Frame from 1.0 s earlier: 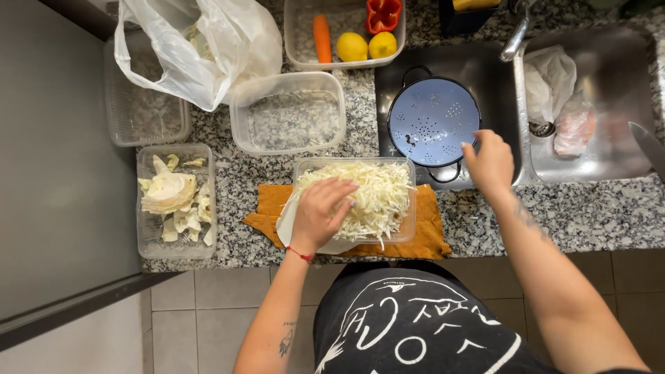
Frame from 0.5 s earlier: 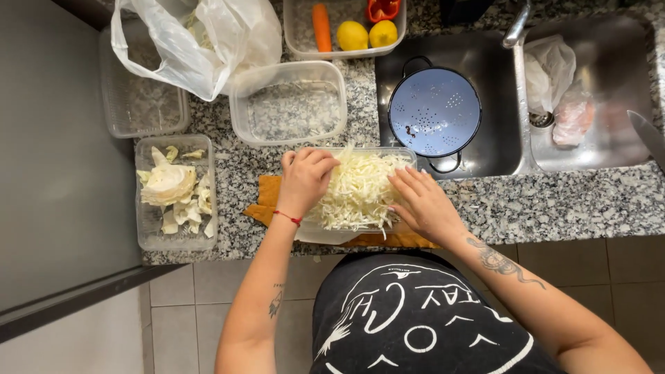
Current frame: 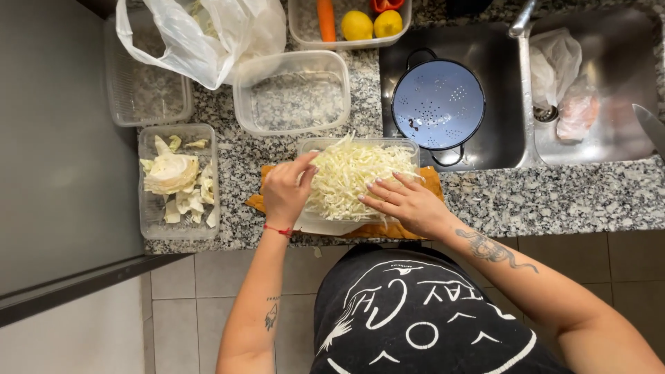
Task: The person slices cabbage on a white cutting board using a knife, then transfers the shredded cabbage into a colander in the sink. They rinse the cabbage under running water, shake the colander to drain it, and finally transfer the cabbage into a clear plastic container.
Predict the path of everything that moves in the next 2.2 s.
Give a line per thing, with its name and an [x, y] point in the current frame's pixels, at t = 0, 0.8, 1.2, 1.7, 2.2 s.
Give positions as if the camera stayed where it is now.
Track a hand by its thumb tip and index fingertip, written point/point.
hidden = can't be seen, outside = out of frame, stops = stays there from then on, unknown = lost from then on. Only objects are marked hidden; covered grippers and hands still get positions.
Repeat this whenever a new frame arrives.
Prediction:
clear plastic container of shredded cabbage: [359, 181] [391, 175] [449, 177] [435, 184] [416, 200]
left hand: [319, 170]/[319, 159] [320, 194]/[315, 194] [395, 193]/[396, 189] [391, 183]/[387, 182] [373, 178]/[369, 183]
right hand: [386, 209]/[362, 202] [453, 184]/[461, 195] [480, 186]/[463, 166] [462, 195]/[445, 173] [462, 218]/[460, 193]

